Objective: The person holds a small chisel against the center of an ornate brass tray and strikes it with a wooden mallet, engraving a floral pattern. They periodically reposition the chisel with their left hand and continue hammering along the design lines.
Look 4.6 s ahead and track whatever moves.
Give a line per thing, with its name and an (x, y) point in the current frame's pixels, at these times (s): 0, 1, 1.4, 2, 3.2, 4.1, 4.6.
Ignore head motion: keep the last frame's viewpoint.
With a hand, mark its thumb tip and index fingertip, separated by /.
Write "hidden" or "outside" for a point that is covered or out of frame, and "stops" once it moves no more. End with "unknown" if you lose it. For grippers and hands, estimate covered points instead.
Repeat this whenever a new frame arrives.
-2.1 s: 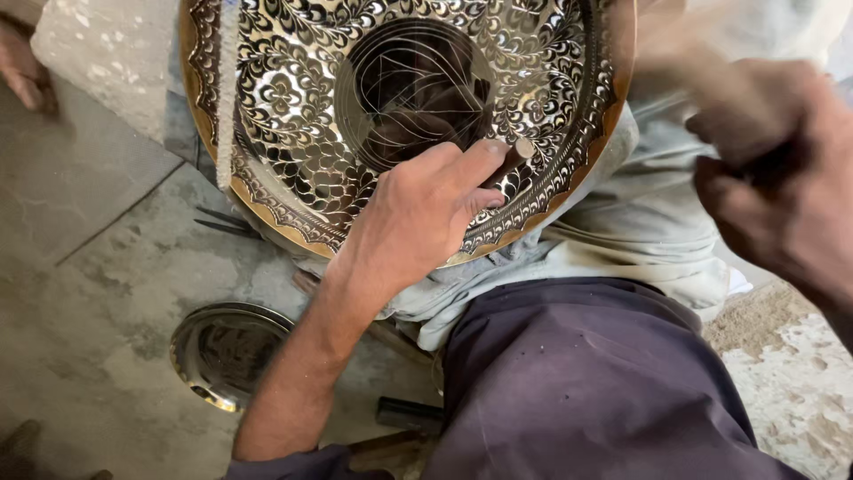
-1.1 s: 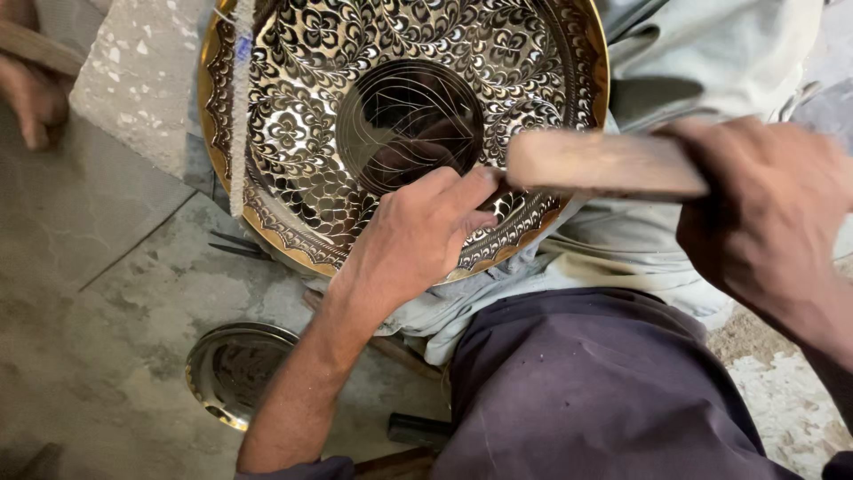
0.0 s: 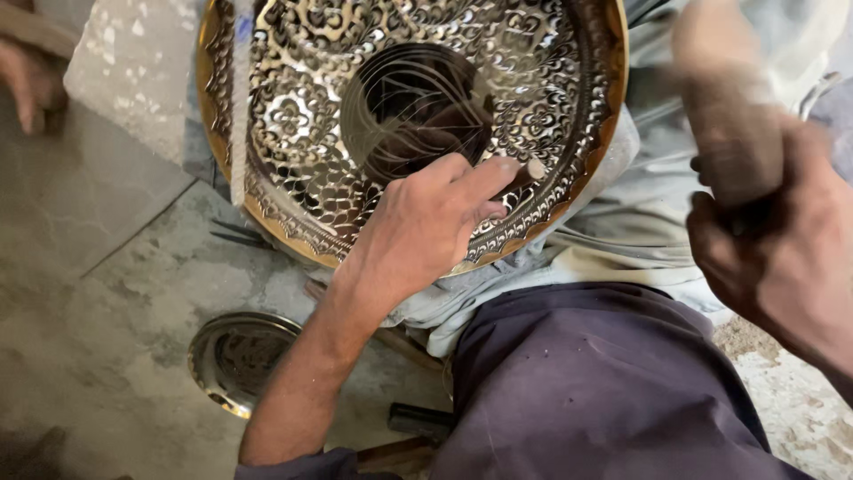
wooden mallet stick: (729, 113) (705, 89) (676, 104) (684, 134) (749, 160) (743, 146) (740, 139)
small metal chisel: (525, 176) (491, 171) (513, 172) (517, 171) (534, 176) (499, 174) (524, 177)
left hand: (494, 205)/(511, 165) (498, 202)/(497, 155) (504, 204)/(500, 168) (497, 203)/(504, 163) (491, 203)/(517, 168) (501, 206)/(495, 161) (505, 206)/(512, 161)
right hand: (708, 209)/(711, 140) (765, 157)/(777, 81) (721, 171)/(725, 160) (737, 191)/(712, 131) (716, 255)/(741, 180) (790, 174)/(795, 135) (754, 193)/(753, 136)

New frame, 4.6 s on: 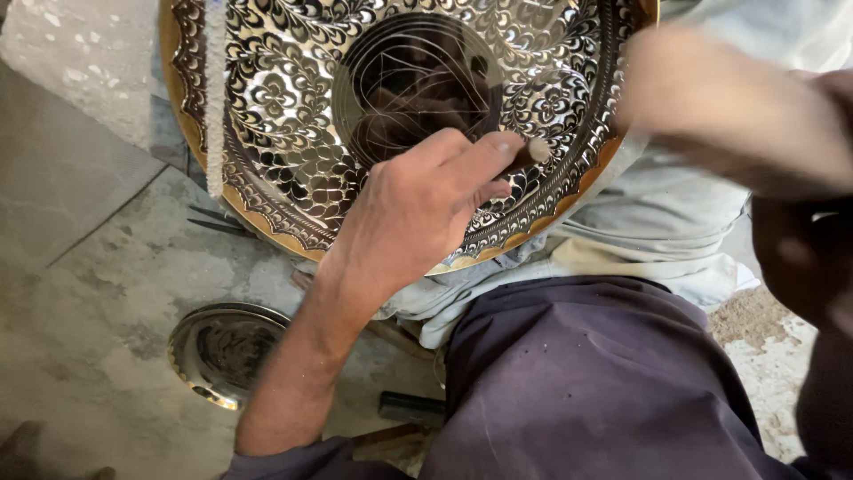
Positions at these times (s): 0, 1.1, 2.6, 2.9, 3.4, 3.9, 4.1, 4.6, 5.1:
wooden mallet stick: (740, 117) (742, 139) (769, 168) (660, 169) (783, 209) (750, 113) (765, 139) (731, 119) (770, 155)
small metal chisel: (526, 156) (531, 150) (543, 153) (545, 153) (530, 142) (538, 149) (534, 136) (535, 139) (539, 143)
left hand: (506, 186)/(515, 139) (495, 178)/(518, 137) (498, 173)/(529, 142) (502, 173)/(533, 136) (519, 182)/(520, 130) (511, 179)/(528, 129) (504, 170)/(523, 122) (499, 169)/(521, 126) (499, 173)/(523, 134)
right hand: (750, 173)/(753, 114) (685, 180)/(703, 128) (693, 227)/(720, 167) (697, 224)/(724, 208) (773, 193)/(795, 158) (730, 196)/(753, 162) (723, 186)/(744, 134) (691, 176)/(714, 119) (694, 190)/(752, 117)

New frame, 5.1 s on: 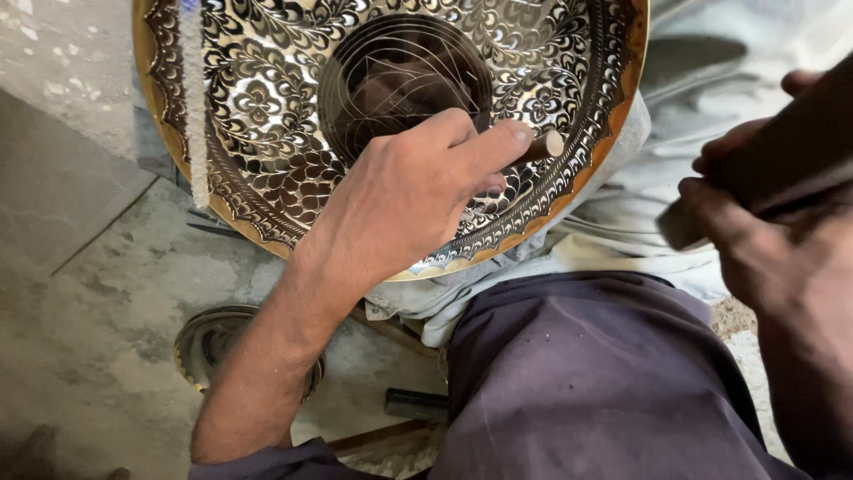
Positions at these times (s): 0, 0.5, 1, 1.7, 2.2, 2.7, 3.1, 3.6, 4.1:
wooden mallet stick: (786, 153) (676, 135) (784, 184) (780, 113) (796, 141) (785, 161) (787, 181) (781, 195) (673, 170)
small metal chisel: (538, 148) (546, 149) (553, 148) (544, 131) (553, 138) (553, 142) (554, 143) (564, 146) (565, 142)
left hand: (497, 179)/(521, 139) (479, 161)/(520, 136) (484, 158)/(530, 138) (508, 163)/(530, 116) (510, 165)/(529, 127) (507, 168)/(535, 127) (499, 162)/(534, 135) (502, 164)/(535, 141) (506, 165)/(537, 132)
right hand: (704, 190)/(767, 113) (694, 201)/(747, 157) (712, 224)/(727, 176) (719, 181)/(768, 125) (706, 199)/(776, 131) (694, 192)/(727, 146) (703, 197)/(760, 143) (702, 226)/(744, 180) (696, 233)/(714, 184)

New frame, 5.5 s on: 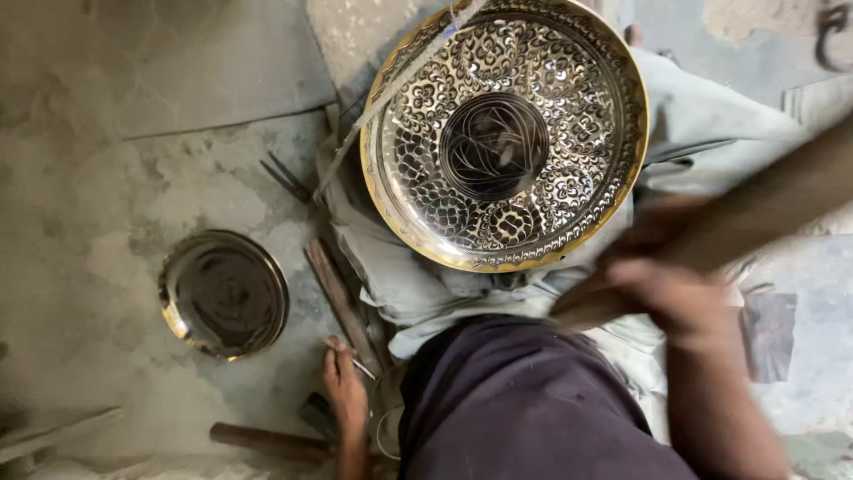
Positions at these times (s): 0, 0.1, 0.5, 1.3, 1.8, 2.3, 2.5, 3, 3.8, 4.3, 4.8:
wooden mallet stick: (733, 220) (748, 254) (736, 257) (740, 235) (792, 188) (587, 156) (520, 144) (546, 164) (542, 180) (542, 189) (562, 180)
small metal chisel: (361, 368) (361, 378) (359, 363) (354, 316) (451, 219) (469, 223) (468, 226) (475, 239) hidden hidden hidden
left hand: (342, 343)/(350, 342) (344, 349)/(348, 351) (400, 390)/(405, 395) (378, 316)/(366, 307) (477, 227)/(453, 209) (496, 226)/(474, 214) (496, 228)/(475, 226) (497, 231)/(474, 228) (498, 236)/(477, 223) (493, 239)/(479, 226) (500, 230)/(480, 218)
right hand: (611, 277)/(639, 218) (724, 247)/(749, 231) (725, 235)/(729, 233) (717, 221)/(721, 221) (719, 229)/(774, 201) (656, 143)/(614, 93) (615, 168)/(573, 104) (612, 133)/(556, 97) (659, 182)/(598, 115) (660, 191)/(598, 124) (667, 175)/(602, 121)

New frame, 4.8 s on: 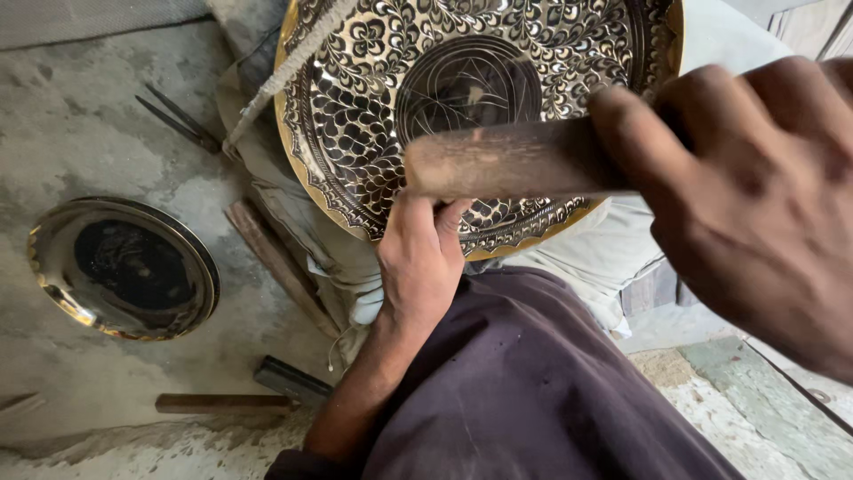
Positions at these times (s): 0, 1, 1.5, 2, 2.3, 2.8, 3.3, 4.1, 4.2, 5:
wooden mallet stick: (546, 157) (584, 120) (596, 104) (554, 110) (563, 130) (733, 89) (563, 139) (578, 150) (582, 144) (619, 151)
small metal chisel: hidden (449, 178) (440, 174) (443, 177) (445, 176) (448, 176) (452, 185) (455, 178) (457, 181) (484, 156)
left hand: (465, 199)/(442, 183) (468, 191)/(450, 165) (469, 186)/(443, 173) (470, 189)/(447, 177) (474, 187)/(449, 170) (472, 186)/(449, 167) (470, 187)/(448, 165) (474, 192)/(455, 159) (476, 189)/(460, 157) (478, 171)/(492, 134)
right hand: (669, 156)/(605, 87) (671, 153)/(626, 90) (743, 129)/(718, 54) (673, 144)/(598, 56) (729, 147)/(644, 86) (674, 126)/(645, 77) (668, 157)/(663, 91) (684, 182)/(658, 102) (711, 194)/(671, 106) (687, 192)/(685, 156)

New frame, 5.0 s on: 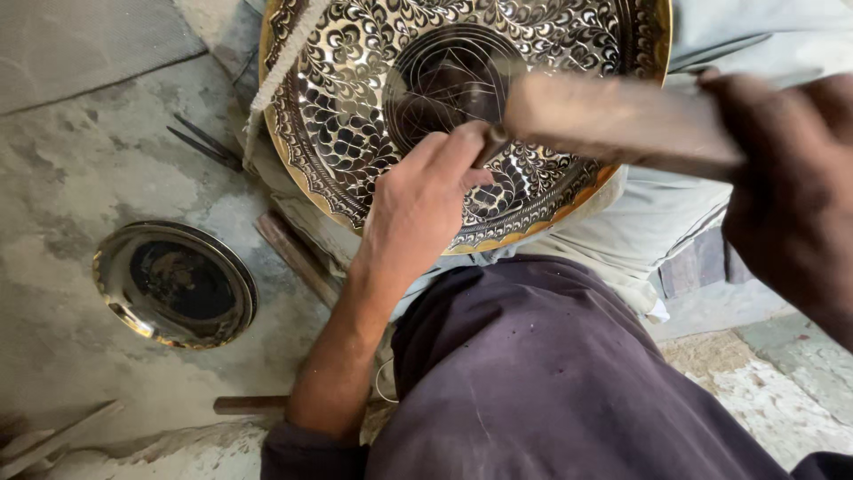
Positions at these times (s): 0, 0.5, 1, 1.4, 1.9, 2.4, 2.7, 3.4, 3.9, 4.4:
wooden mallet stick: (640, 123) (658, 81) (574, 112) (584, 99) (735, 91) (597, 104) (723, 105) (656, 123) (644, 130) (734, 128)
small metal chisel: (490, 144) (465, 142) (463, 156) (462, 153) (467, 154) (470, 155) (472, 154) (487, 151) (503, 147) (496, 124)
left hand: (486, 161)/(495, 121) (483, 162)/(463, 132) (485, 165)/(463, 142) (483, 167)/(466, 141) (487, 171)/(473, 144) (486, 170)/(475, 139) (488, 171)/(477, 143) (498, 174)/(489, 132) (509, 171)/(515, 123) (507, 155)/(502, 112)
right hand: (720, 158)/(714, 120) (732, 117)/(737, 30) (705, 127)/(668, 86) (719, 119)/(679, 68) (731, 134)/(687, 85) (729, 139)/(687, 90) (722, 143)/(681, 93) (740, 167)/(720, 117) (724, 173)/(721, 115) (695, 212)/(766, 143)

